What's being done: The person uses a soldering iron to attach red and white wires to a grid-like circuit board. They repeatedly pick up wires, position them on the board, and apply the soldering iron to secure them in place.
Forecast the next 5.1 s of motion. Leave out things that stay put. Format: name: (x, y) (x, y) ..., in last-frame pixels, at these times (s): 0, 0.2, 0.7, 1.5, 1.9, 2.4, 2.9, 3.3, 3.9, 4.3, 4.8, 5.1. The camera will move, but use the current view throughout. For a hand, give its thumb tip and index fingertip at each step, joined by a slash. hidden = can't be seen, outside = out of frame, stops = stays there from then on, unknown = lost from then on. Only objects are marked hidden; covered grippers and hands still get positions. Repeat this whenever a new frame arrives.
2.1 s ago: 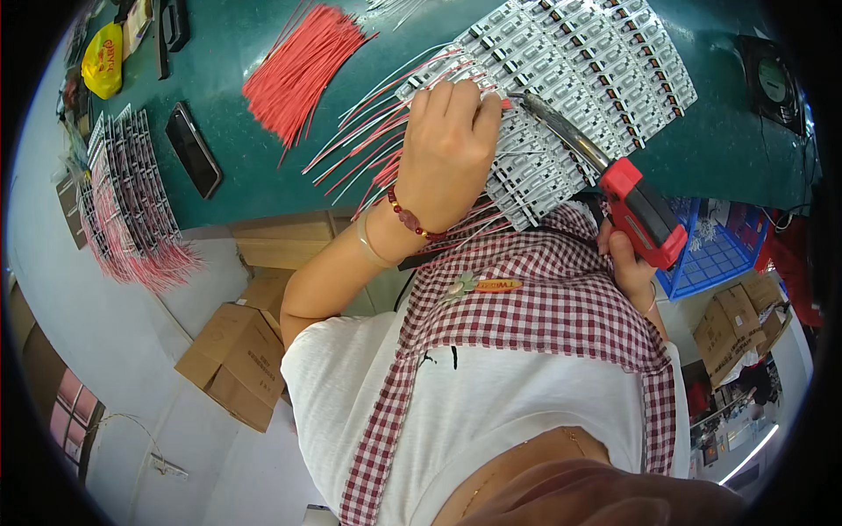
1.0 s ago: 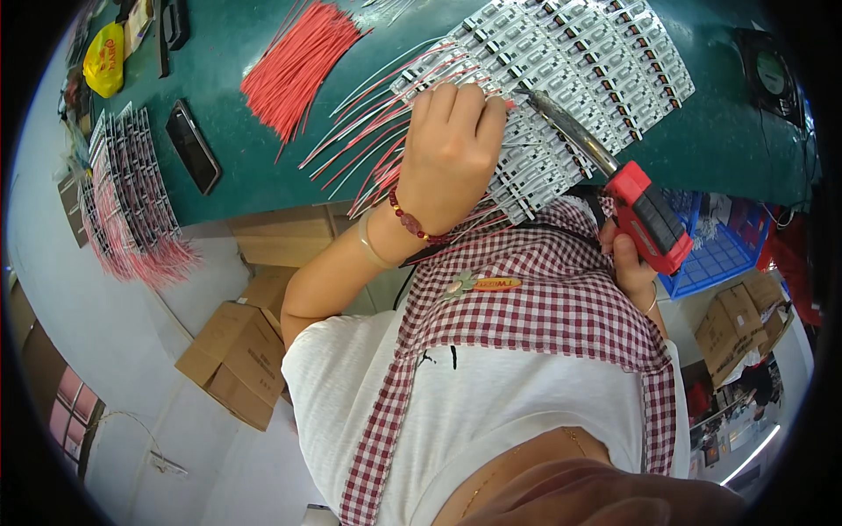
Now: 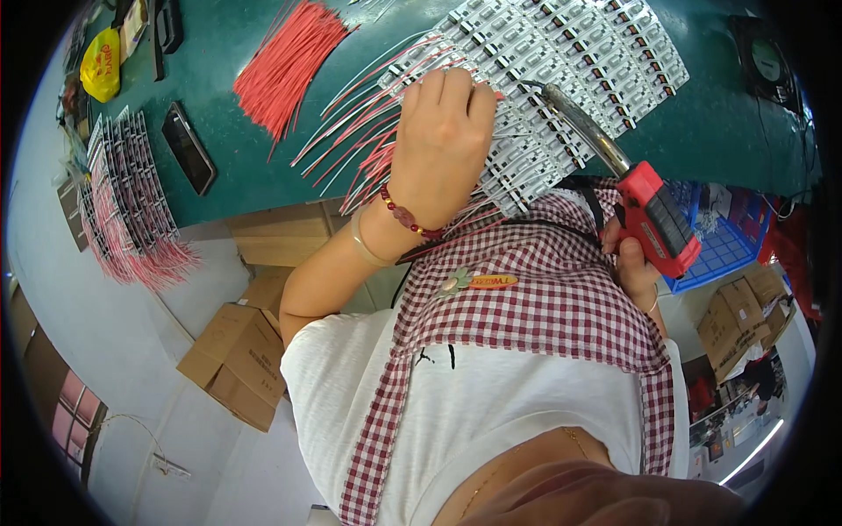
red soldering gun: (643, 196) (636, 200) (630, 198) (630, 208) (637, 212) (641, 224) (632, 221) (627, 220) (644, 229) (635, 228) (639, 233) (640, 236)
small bunch of red wires: (499, 96) (505, 106) (507, 108) (517, 120) (518, 121) (525, 132) (527, 133) (527, 135) (522, 127) (529, 140) stops
left hand: (475, 109)/(490, 95) (481, 124)/(498, 104) (483, 124)/(502, 109) (496, 132)/(510, 121) (500, 131)/(508, 124) (504, 143)/(518, 135) (504, 144)/(520, 134) (506, 143)/(516, 137) (499, 138)/(510, 131) (503, 151)/(523, 141) (509, 153)/(526, 144) (512, 152)/(524, 144)
right hand: (621, 239)/(611, 224) (615, 244)/(605, 229) (610, 241)/(605, 220) (609, 250)/(609, 224) (609, 252)/(606, 236) (615, 262)/(609, 246) (605, 256)/(606, 237) (603, 254)/(607, 236) (614, 265)/(610, 253) stops

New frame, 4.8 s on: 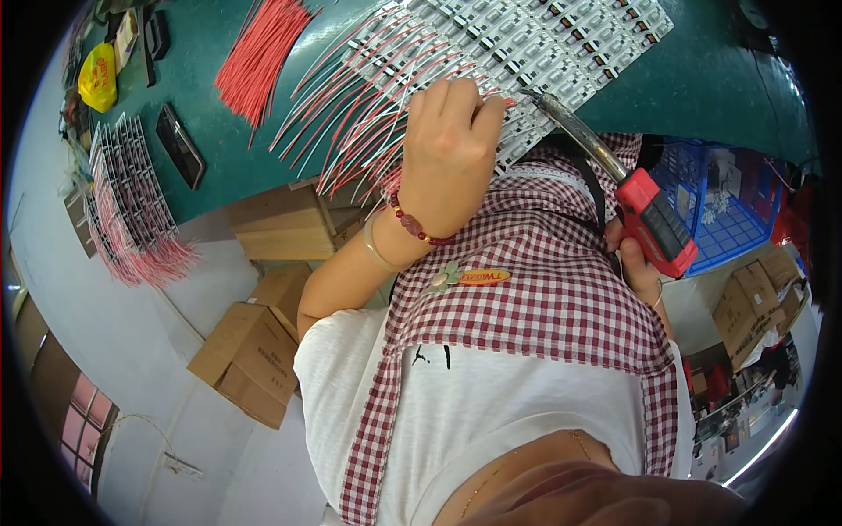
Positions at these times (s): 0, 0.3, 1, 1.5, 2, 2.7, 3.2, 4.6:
small bunch of red wires: (509, 103) (512, 102) (515, 105) (524, 114) (523, 113) (519, 114) hidden hidden
left hand: (487, 116)/(503, 105) (490, 115)/(501, 103) (496, 117)/(508, 107) (502, 128)/(518, 116) (507, 124)/(517, 115) (504, 125)/(511, 120) (511, 123)/(512, 122) (516, 119)/(511, 117)

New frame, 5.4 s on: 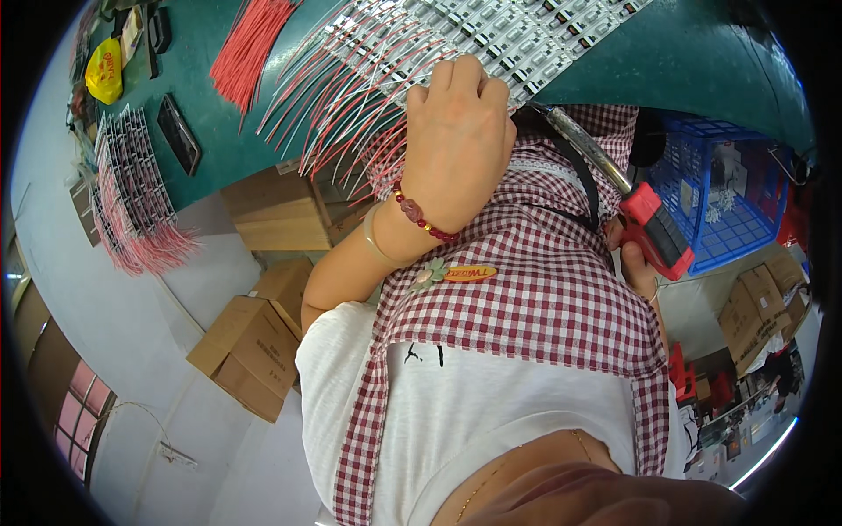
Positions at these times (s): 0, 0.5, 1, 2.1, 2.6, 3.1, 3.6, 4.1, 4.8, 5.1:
red soldering gun: (643, 212) (646, 211) (720, 132) (727, 114) (732, 104) (736, 82) (738, 77) (743, 80) (738, 80) (726, 70)
grid-like circuit board panel: (487, 20) (486, 18) (474, 14) (471, 57) stops
left hand: (498, 110)/(494, 104) (498, 109)/(493, 105) (487, 128)/(487, 108) outside outside outside outside outside outside outside
right hand: (618, 239)/(613, 224) (623, 244)/(614, 224) (713, 177)/(680, 120) (721, 140)/(699, 107) (729, 134)/(702, 100) (737, 111)/(702, 79) (738, 111)/(700, 77) (741, 116)/(702, 82) (736, 116)/(701, 83) (726, 102)/(689, 73)

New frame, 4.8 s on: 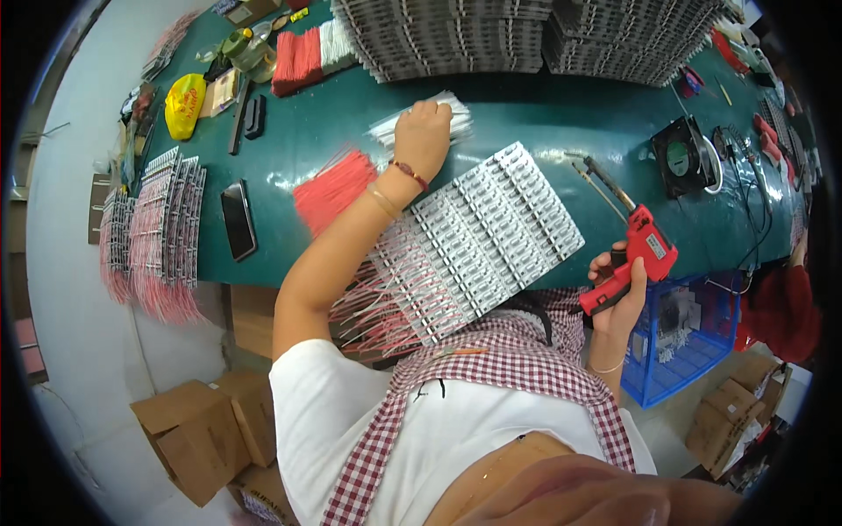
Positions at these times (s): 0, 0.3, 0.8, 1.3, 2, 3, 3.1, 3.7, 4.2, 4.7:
red soldering gun: (645, 234) (637, 231) (628, 225) (633, 227) (639, 233) (638, 234) (632, 230) (626, 229) (623, 228) (581, 226)
small bunch of white wires: (438, 112) (445, 109) (440, 117) (424, 79) (433, 109) (435, 106) (424, 124) (424, 138) (487, 190) (530, 264)
left hand: (448, 119)/(446, 119) (441, 108)/(449, 108) (439, 99)/(448, 99) (430, 83)/(436, 86) (438, 118)/(433, 116) (442, 103)/(443, 113) (433, 118)/(440, 122) (425, 137)/(433, 124) (496, 197)/(507, 190) (533, 272)/(537, 267)
right hand: (642, 258)/(620, 245) (635, 252)/(612, 241) (628, 246)/(605, 237) (634, 245)/(611, 236) (638, 251)/(614, 242) (637, 253)/(616, 244) (630, 249)/(608, 240) (624, 252)/(602, 242) (611, 255)/(595, 233) (550, 268)/(552, 263)

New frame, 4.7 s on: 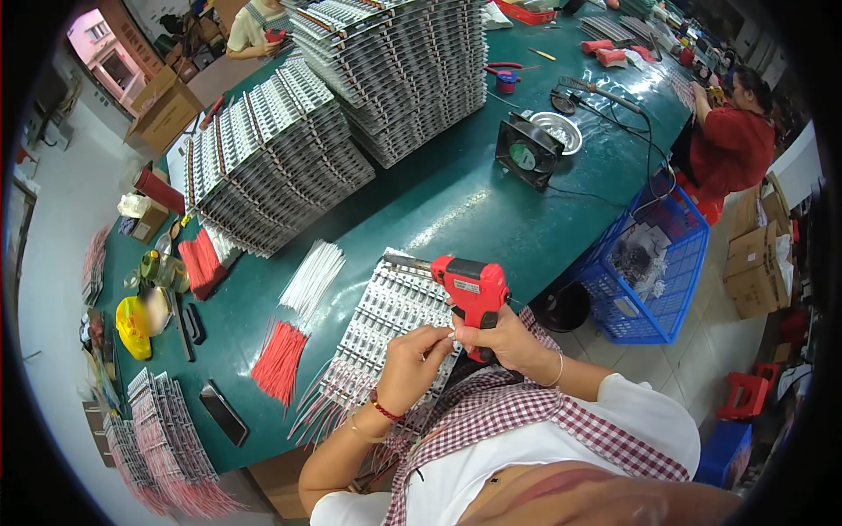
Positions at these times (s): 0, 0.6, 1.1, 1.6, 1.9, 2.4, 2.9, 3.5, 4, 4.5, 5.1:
red soldering gun: (462, 283) (459, 285) (455, 298) (454, 301) (455, 301) (454, 302) (468, 288) (521, 267) (457, 298) (439, 310) (441, 310)
small bunch of white wires: (442, 338) (444, 341) (443, 343) (444, 343) (445, 340) (446, 338) (447, 342) (318, 366) (307, 364) stops
left hand: (450, 342)/(452, 335) (450, 345)/(451, 337) (447, 343)/(445, 337) (446, 344)/(445, 337) (447, 340)/(447, 338) (443, 342)/(444, 338) (445, 344)/(446, 339) (343, 346)/(342, 340) (348, 341)/(349, 326) stops
right hand: (456, 331)/(459, 325) (456, 331)/(457, 328) (455, 341)/(460, 325) (455, 341)/(458, 322) (457, 339)/(460, 315) (455, 341)/(457, 320) (460, 336)/(455, 323) (517, 301)/(505, 281) (464, 332)/(466, 331) (442, 348)/(447, 342) (444, 349)/(448, 337)

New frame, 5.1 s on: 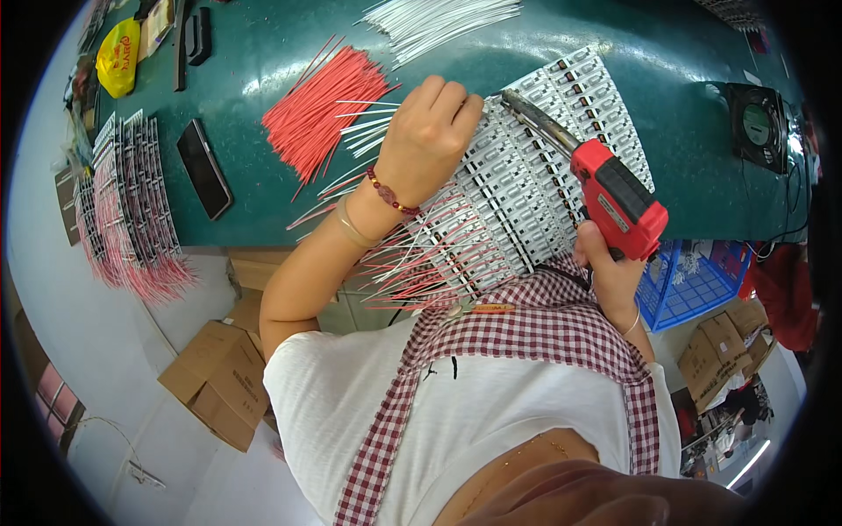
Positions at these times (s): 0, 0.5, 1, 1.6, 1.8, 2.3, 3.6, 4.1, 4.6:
red soldering gun: (603, 178) (642, 178) (808, 294) (757, 232) (662, 202) (612, 187) (600, 193) (604, 194) (628, 209)
small bunch of white wires: (374, 126) (373, 128) (368, 125) (366, 143) (377, 138) (386, 138) (382, 138) (382, 137) (377, 144)
left hand: (457, 120)/(475, 100) (456, 118)/(475, 101) (451, 119)/(466, 99) (451, 129)/(467, 110) (461, 125)/(478, 109) (469, 128)/(487, 110) stops
right hand: (575, 226)/(585, 212) (615, 218)/(617, 198) (794, 282)/(795, 262) (736, 252)/(733, 217) (640, 239)/(635, 207) (587, 231)/(592, 225) (575, 239)/(586, 223) (577, 238)/(587, 224) (604, 246)/(602, 212)

